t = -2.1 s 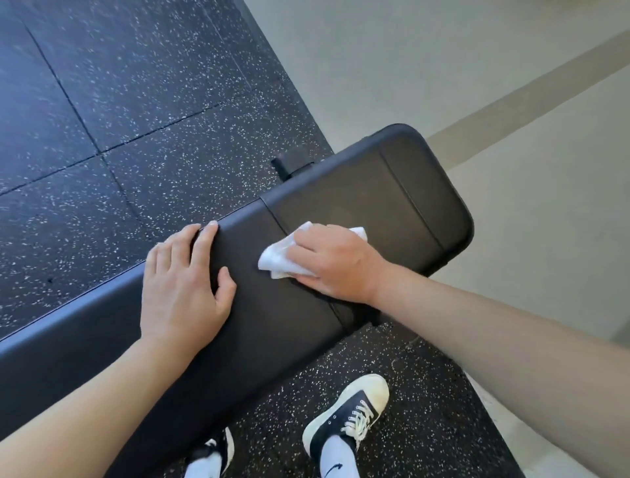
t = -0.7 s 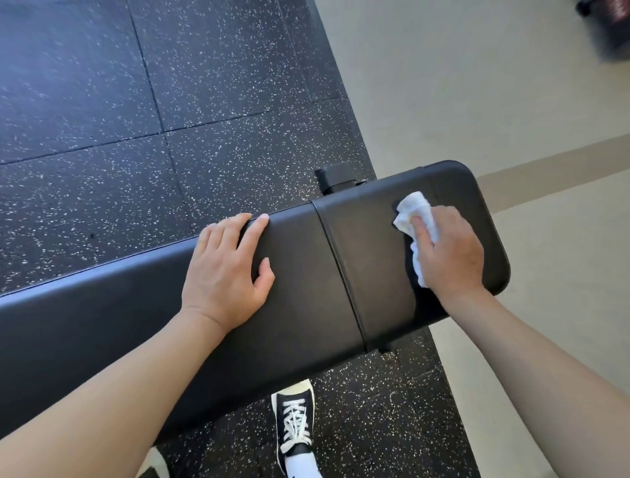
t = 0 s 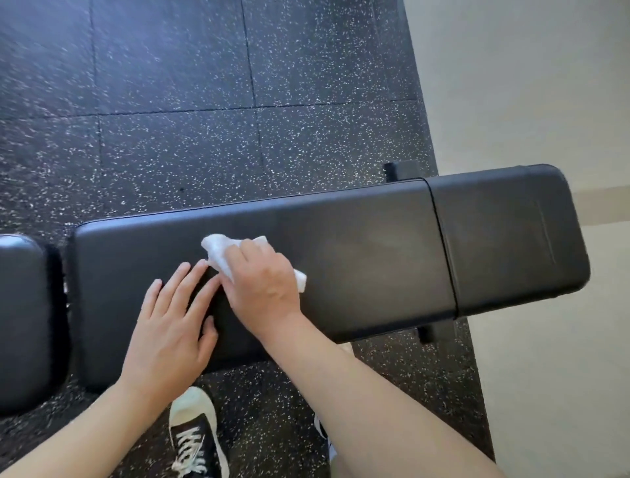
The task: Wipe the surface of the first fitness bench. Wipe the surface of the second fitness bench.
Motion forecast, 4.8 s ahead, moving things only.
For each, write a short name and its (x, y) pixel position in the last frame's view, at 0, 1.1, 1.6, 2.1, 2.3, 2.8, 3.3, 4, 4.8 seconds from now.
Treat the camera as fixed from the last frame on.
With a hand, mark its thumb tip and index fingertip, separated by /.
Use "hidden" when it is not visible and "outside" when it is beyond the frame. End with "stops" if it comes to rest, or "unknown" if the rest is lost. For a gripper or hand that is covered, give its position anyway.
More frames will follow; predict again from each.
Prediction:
white cleaning cloth: (226, 254) (185, 306) hidden hidden hidden hidden hidden hidden hidden
left hand: (209, 318)/(213, 275) (40, 330)/(36, 279) unknown
right hand: (235, 264)/(242, 264) (189, 306)/(210, 309) unknown

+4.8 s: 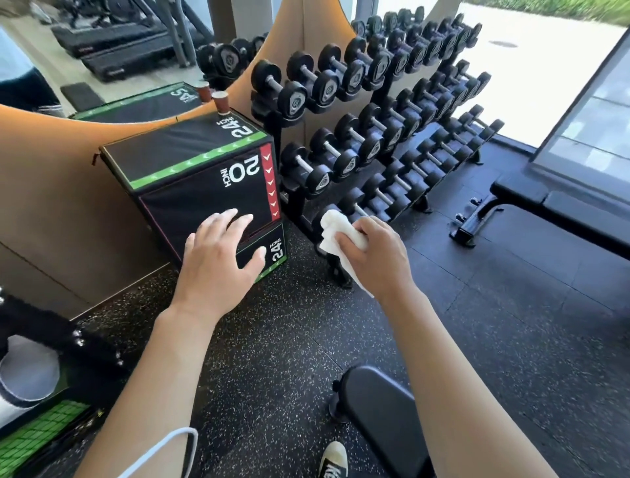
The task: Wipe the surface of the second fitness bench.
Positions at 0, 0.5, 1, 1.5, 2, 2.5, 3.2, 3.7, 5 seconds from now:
white cleaning cloth: (340, 236) (362, 191) (360, 146) (377, 135) (422, 130) (494, 123) (555, 118) (574, 87) (610, 82)
left hand: (260, 246)/(248, 216) (300, 185)/(291, 165) (296, 133)/(298, 117) (316, 113)/(321, 100) (369, 106)/(375, 92) (434, 103)/(441, 88) (505, 100)/(515, 90) (531, 81)/(540, 73) (568, 77)/(569, 69)
right hand: (341, 233)/(354, 244) (364, 192)/(374, 200) (362, 144)/(367, 154) (379, 133)/(381, 142) (425, 129)/(426, 137) (498, 121)/(500, 130) (559, 115)/(560, 123) (576, 84)/(577, 92) (612, 80)/(615, 85)

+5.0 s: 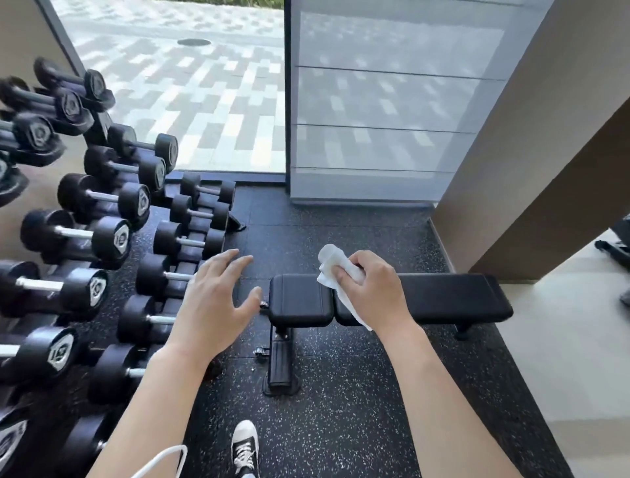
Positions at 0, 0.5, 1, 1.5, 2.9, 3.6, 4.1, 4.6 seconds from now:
white cleaning cloth: (337, 271) (305, 214) (320, 201) (307, 245) (277, 311) (270, 311) (286, 283) (311, 275)
left hand: (255, 290)/(247, 258) (248, 212)/(246, 192) (273, 206)/(268, 194) (279, 251)/(277, 243) (265, 300)/(269, 286) (263, 302)/(265, 289) (268, 295)/(271, 283) (280, 294)/(282, 286)
right hand: (337, 268)/(349, 277) (308, 211)/(315, 219) (320, 199)/(327, 205) (306, 245)/(310, 246) (279, 312)/(276, 309) (272, 313)/(271, 312) (285, 283)/(287, 285) (309, 273)/(309, 274)

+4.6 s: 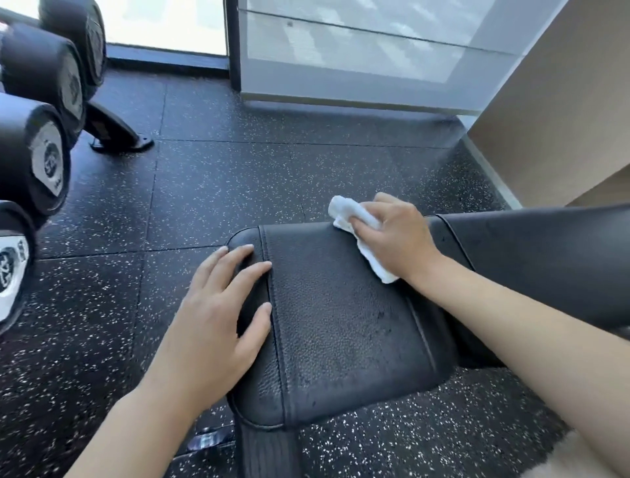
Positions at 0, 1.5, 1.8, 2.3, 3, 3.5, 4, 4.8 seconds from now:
white cleaning cloth: (356, 225) (262, 241) (324, 244) (389, 278) (255, 393) (321, 314) (416, 328) (334, 226)
left hand: (268, 305)/(269, 268) (251, 300)/(254, 265) (265, 297)/(268, 266) (265, 286)/(277, 260) (258, 285)/(275, 262) (283, 291)/(290, 271) (352, 311)/(358, 286) (308, 304)/(313, 281)
right hand: (352, 217)/(350, 221) (254, 242)/(273, 236) (315, 239)/(339, 246) (386, 274)/(400, 279) (270, 389)/(276, 385) (323, 313)/(340, 312) (418, 329)/(420, 332) (338, 236)/(353, 237)

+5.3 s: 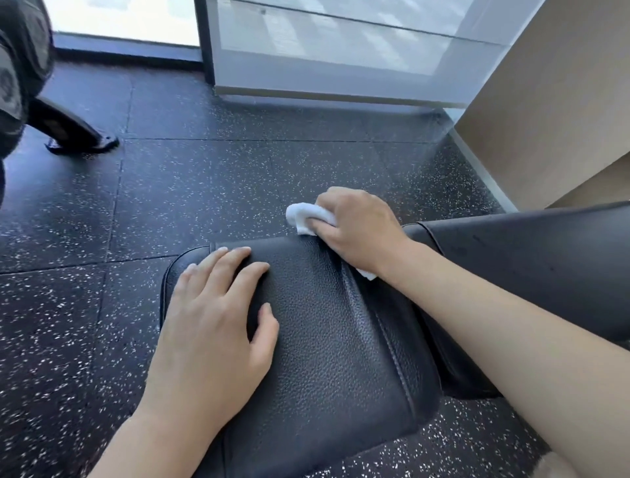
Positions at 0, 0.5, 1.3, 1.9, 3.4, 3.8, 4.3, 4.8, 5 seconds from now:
white cleaning cloth: (312, 219) (303, 278) (283, 230) (227, 229) (153, 436) (189, 251) (321, 234) (360, 269) (337, 225)
left hand: (263, 308)/(260, 271) (240, 308)/(239, 273) (250, 315)/(241, 274) (252, 314)/(240, 279) (328, 437)/(296, 398) (297, 400)/(273, 337) (317, 252)/(307, 244) (318, 251)/(305, 245) (322, 247)/(310, 247)
right hand: (310, 217)/(327, 226) (324, 292)/(315, 265) (277, 225)/(303, 235) (223, 224)/(256, 230) outside (183, 243)/(202, 247) (321, 222)/(332, 233) (367, 278)/(367, 280) (340, 219)/(333, 223)

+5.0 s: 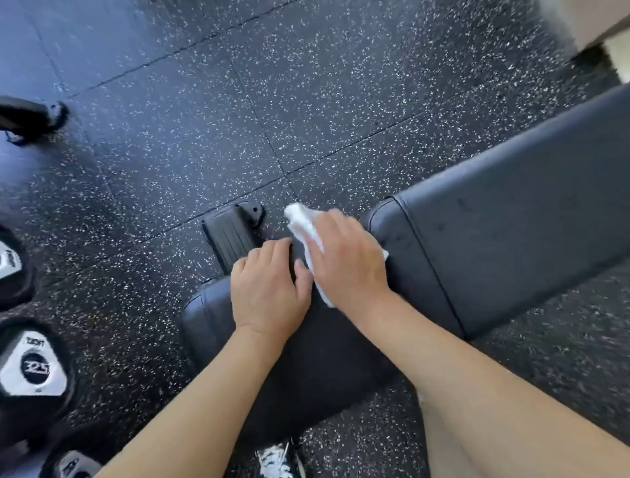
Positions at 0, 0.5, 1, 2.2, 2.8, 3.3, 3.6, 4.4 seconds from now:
white cleaning cloth: (307, 232) (378, 388) (377, 399) (393, 368) (368, 301) (387, 358) (338, 254) (407, 285)
left hand: (296, 263)/(288, 253) (316, 342)/(344, 304) (319, 339)/(346, 301) (320, 340)/(347, 305) (320, 340)/(345, 301) (321, 343)/(345, 305) (323, 344)/(335, 296) (350, 271)/(342, 245)
right hand: (306, 233)/(304, 221) (380, 389)/(383, 377) (372, 398)/(381, 397) (403, 371)/(407, 369) (372, 311)/(382, 312) (387, 354)/(388, 343) (345, 263)/(351, 255) (411, 281)/(418, 280)

